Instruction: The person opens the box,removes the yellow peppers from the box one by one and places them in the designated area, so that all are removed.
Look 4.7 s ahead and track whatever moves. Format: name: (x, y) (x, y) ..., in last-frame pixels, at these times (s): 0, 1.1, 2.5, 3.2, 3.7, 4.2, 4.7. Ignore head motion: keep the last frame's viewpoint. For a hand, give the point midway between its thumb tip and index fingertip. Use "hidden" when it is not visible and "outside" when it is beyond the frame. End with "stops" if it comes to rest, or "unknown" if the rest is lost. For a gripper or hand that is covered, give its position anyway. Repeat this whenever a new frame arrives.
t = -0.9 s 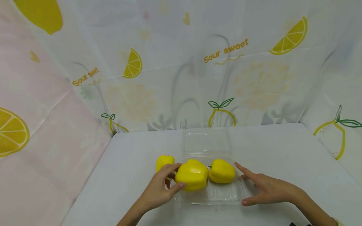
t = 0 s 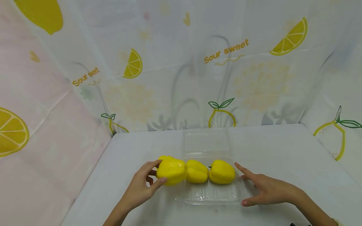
yellow bell pepper: (171, 171) (153, 168) (141, 168) (143, 170) (143, 170) (144, 169) (146, 169)
left hand: (162, 171) (143, 168) (131, 168) (133, 170) (133, 168) (134, 164) (137, 163)

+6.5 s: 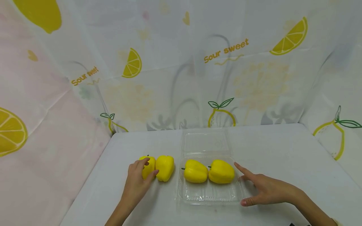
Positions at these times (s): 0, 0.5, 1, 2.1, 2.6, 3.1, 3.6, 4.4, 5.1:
yellow bell pepper: (196, 171) (196, 171) (196, 171) (196, 171) (197, 172) (196, 172) (196, 173) (196, 175) (187, 176)
left hand: (151, 167) (165, 169) (176, 171) (191, 171) (192, 171) (193, 172) (193, 172) (191, 175) (182, 177)

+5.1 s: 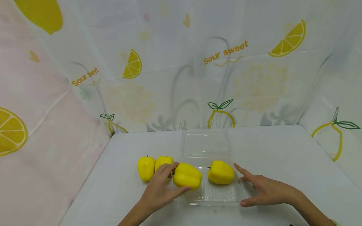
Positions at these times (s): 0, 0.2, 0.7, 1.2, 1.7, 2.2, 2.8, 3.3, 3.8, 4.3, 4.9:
yellow bell pepper: (187, 176) (185, 178) (179, 180) (171, 183) (165, 189) (161, 193) (158, 197) (157, 198) (156, 202) (156, 199) (157, 196)
left hand: (182, 177) (179, 179) (173, 181) (165, 183) (158, 188) (153, 191) (151, 194) (151, 195) (150, 196) (150, 192) (152, 188)

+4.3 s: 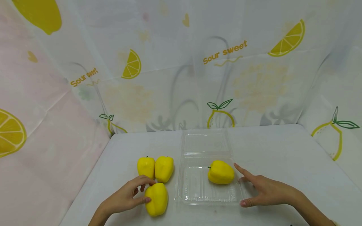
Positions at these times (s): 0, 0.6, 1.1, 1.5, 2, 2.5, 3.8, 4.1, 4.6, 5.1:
left hand: (150, 193) (151, 189) (152, 188) (157, 185) (166, 179) (176, 176) (197, 170) (200, 171) (205, 171) (210, 170)

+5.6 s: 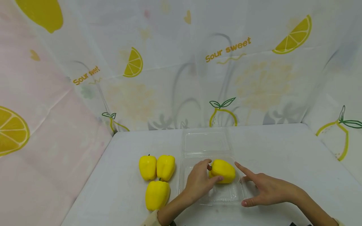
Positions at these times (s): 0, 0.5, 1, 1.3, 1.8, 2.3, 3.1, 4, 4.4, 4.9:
yellow bell pepper: (222, 171) (223, 172) (222, 172) (222, 172) (219, 173) (216, 175) (210, 177) (198, 179) (190, 180) (180, 181)
left hand: (215, 171) (218, 171) (218, 171) (216, 171) (214, 173) (211, 174) (203, 176) (191, 179) (182, 179) (171, 180)

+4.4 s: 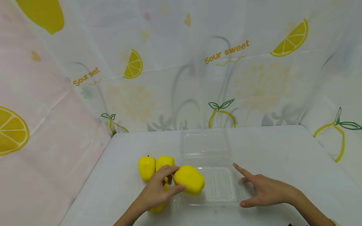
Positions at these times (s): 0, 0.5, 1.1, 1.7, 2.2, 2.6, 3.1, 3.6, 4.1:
yellow bell pepper: (189, 180) (179, 181) (167, 184) (156, 186) (146, 188) (139, 190) (133, 194) (131, 200) (134, 198)
left hand: (181, 180) (170, 181) (156, 183) (144, 184) (134, 185) (127, 186) (122, 189) (122, 193) (126, 192)

